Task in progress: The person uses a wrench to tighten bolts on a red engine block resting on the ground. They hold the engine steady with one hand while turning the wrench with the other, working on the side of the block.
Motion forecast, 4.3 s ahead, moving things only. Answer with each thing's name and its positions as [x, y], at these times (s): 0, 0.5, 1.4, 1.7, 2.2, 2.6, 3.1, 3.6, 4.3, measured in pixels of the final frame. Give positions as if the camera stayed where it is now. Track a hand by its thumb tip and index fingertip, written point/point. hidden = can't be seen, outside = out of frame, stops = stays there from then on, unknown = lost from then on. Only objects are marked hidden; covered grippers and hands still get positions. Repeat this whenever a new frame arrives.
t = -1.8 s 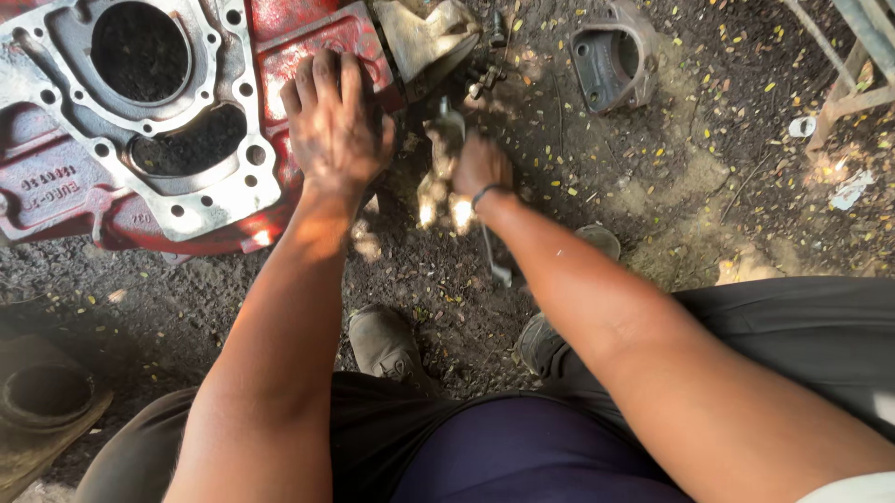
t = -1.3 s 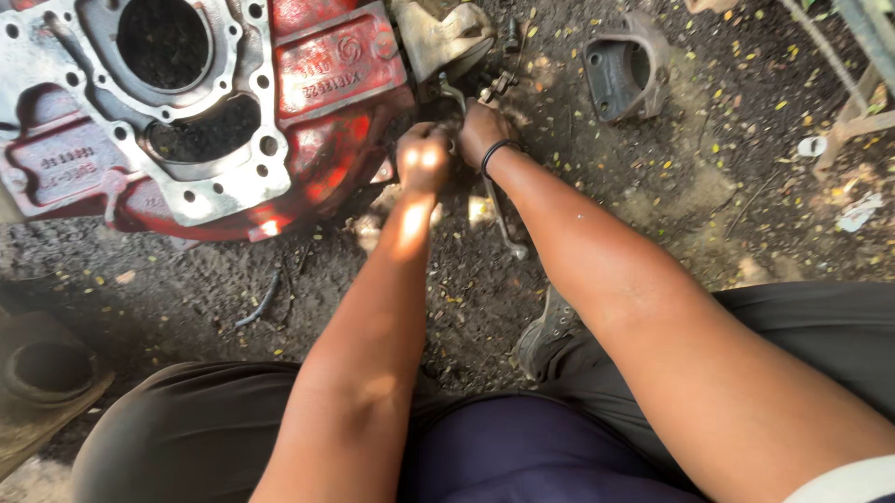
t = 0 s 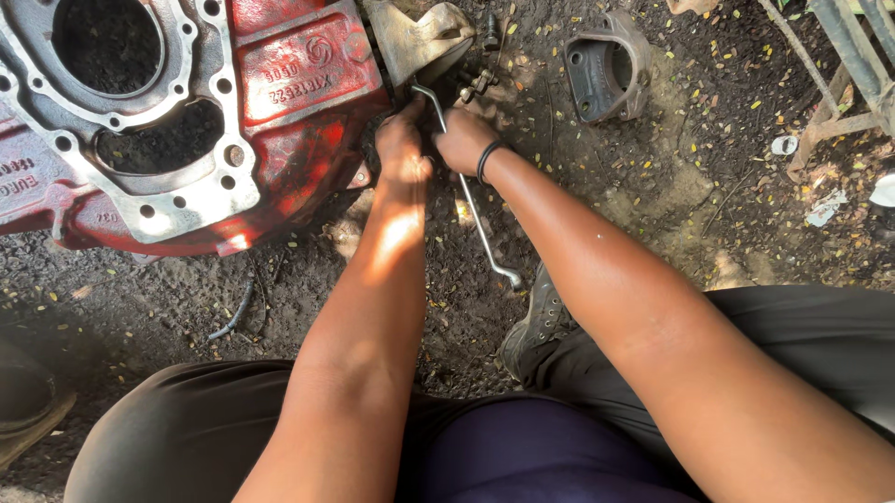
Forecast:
long silver offset ring wrench: [466, 186] [473, 179] [469, 167] [470, 175] [474, 182] [480, 179] [481, 179] [491, 130] [483, 174]
left hand: [418, 97]/[423, 99] [415, 91]/[421, 92] [440, 96]/[438, 103] [446, 88]/[444, 95] [444, 90]/[445, 104] [448, 87]/[452, 104] [441, 86]/[451, 99] [430, 88]/[444, 87] [458, 95]/[463, 106]
right hand: [437, 135]/[442, 143] [438, 148]/[443, 148] [459, 163]/[467, 147] [470, 168]/[470, 151] [465, 179]/[472, 171] [471, 178]/[479, 171] [478, 185]/[483, 184] [469, 127]/[473, 135] [491, 194]/[493, 179]

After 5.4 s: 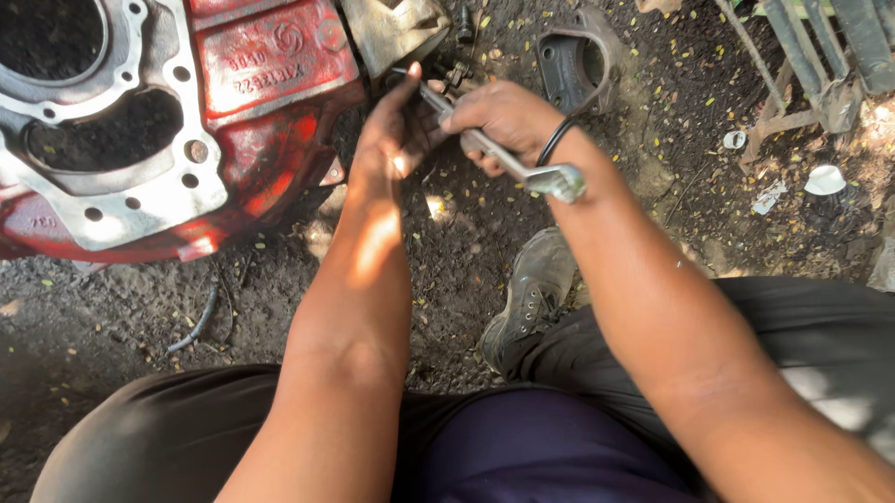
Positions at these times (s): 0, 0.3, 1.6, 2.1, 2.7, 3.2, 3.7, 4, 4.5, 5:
long silver offset ring wrench: [473, 136] [472, 159] [460, 137] [462, 166] [448, 165] [475, 133] [453, 167] [448, 160] stops
left hand: [415, 70]/[432, 91] [434, 82]/[446, 91] [409, 72]/[422, 87] [432, 101]/[441, 112] [425, 101]/[428, 103] [422, 60]/[439, 85] [430, 94]/[423, 109] [425, 99]/[415, 109] [424, 102]/[413, 110] [413, 99]/[403, 109]
right hand: [448, 126]/[455, 137] [464, 171]/[471, 172] [444, 117]/[436, 147] [475, 202]/[476, 184] [460, 196]/[464, 191] [456, 131]/[455, 147] [462, 185]/[462, 176] [452, 180]/[458, 168] [449, 189]/[452, 186] [445, 184]/[451, 178]

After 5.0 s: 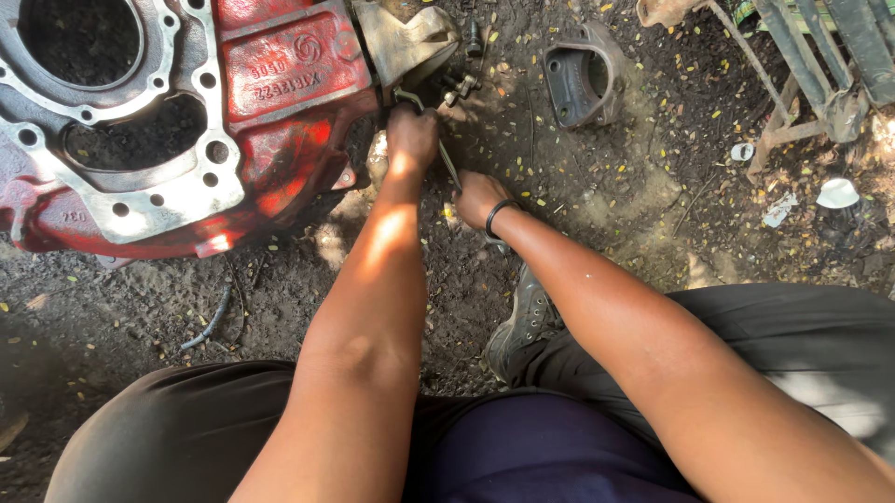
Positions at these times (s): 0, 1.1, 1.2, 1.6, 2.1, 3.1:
long silver offset ring wrench: [452, 170] [452, 171] [455, 168] [484, 173] [483, 177] [456, 169]
left hand: [427, 109]/[417, 118] [437, 112]/[430, 121] [441, 118]/[440, 125] [434, 92]/[445, 104] [458, 102]/[463, 109] [437, 109]/[431, 112]
right hand: [454, 193]/[461, 188] [464, 240]/[480, 232] [468, 245]/[486, 234] [485, 217]/[499, 231] [511, 243]/[516, 241] [473, 233]/[482, 225]

